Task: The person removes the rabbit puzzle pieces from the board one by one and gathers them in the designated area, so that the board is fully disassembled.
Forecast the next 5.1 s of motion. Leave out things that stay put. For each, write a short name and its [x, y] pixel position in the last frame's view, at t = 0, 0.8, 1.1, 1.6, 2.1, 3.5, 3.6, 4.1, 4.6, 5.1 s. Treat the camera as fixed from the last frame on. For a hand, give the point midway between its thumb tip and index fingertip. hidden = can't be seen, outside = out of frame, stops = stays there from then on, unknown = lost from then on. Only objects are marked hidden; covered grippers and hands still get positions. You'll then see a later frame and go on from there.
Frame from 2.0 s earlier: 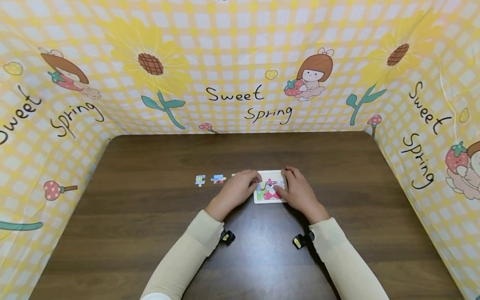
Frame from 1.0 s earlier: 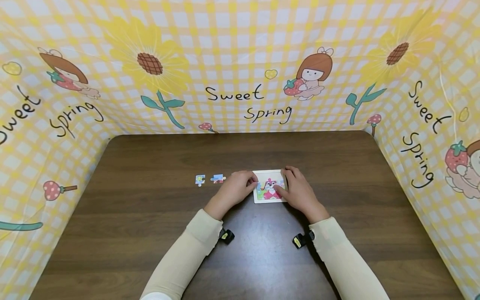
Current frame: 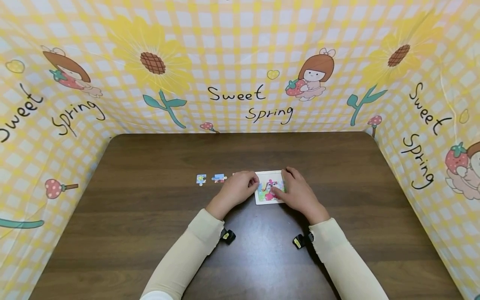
blue and yellow puzzle piece: [263, 187] [263, 187] [263, 187] [263, 187] [263, 187] [252, 173] [246, 174] [210, 189] [199, 193] [199, 197]
left hand: [250, 183] [249, 184] [250, 184] [249, 183] [249, 184] [239, 170] [235, 171] [199, 184] [186, 190] [186, 190]

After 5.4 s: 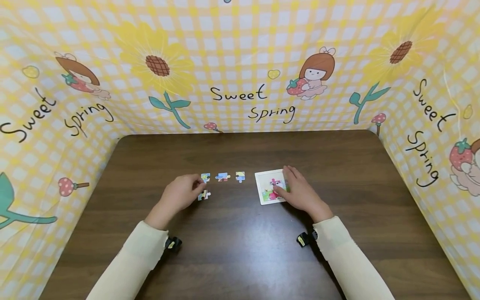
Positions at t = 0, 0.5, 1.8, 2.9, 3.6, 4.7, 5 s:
rabbit face puzzle piece: [275, 182] [275, 182] [275, 182] [274, 183] [275, 182] [270, 181] [262, 180]
left hand: [198, 185] [235, 183] [267, 185] [266, 184] [265, 182] [262, 182] [254, 180]
right hand: [271, 177] [274, 182] [276, 187] [276, 187] unknown

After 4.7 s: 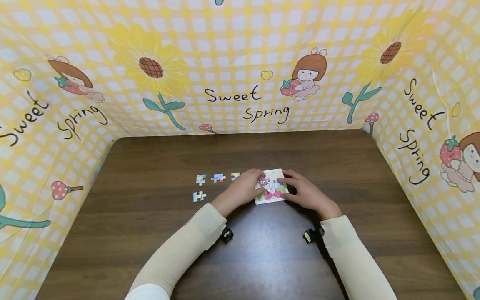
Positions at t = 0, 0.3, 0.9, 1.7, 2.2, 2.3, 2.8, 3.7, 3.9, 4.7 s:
rabbit face puzzle piece: [265, 182] [257, 181] [228, 183] [218, 194] stops
left hand: [258, 183] [249, 180] [220, 183] [210, 193] [211, 194] [211, 194] [210, 192] [252, 182] [258, 181] [269, 183]

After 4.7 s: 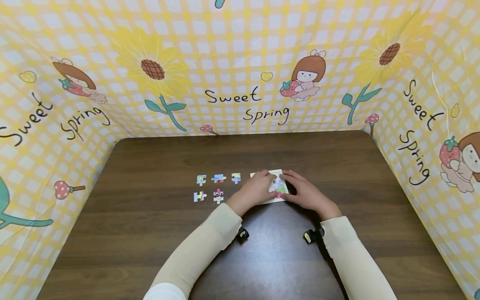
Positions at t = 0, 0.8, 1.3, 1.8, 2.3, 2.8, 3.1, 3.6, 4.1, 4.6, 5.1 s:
light blue and white puzzle piece: [278, 184] [278, 184] [279, 183] [278, 183] [278, 183] [277, 181] [268, 180] [245, 184] [238, 193] stops
left hand: [269, 183] [269, 185] [268, 185] [266, 182] [267, 181] [265, 180] [257, 179] [235, 183] [228, 191] stops

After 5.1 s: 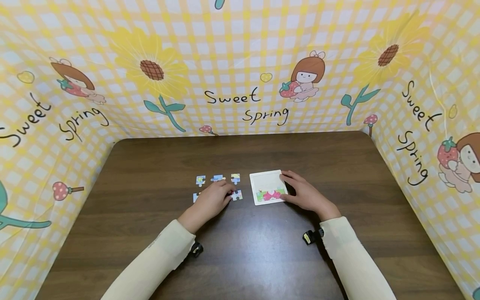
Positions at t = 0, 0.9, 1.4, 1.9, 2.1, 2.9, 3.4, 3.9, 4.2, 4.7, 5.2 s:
left hand: [226, 193] [249, 193] [258, 193] stops

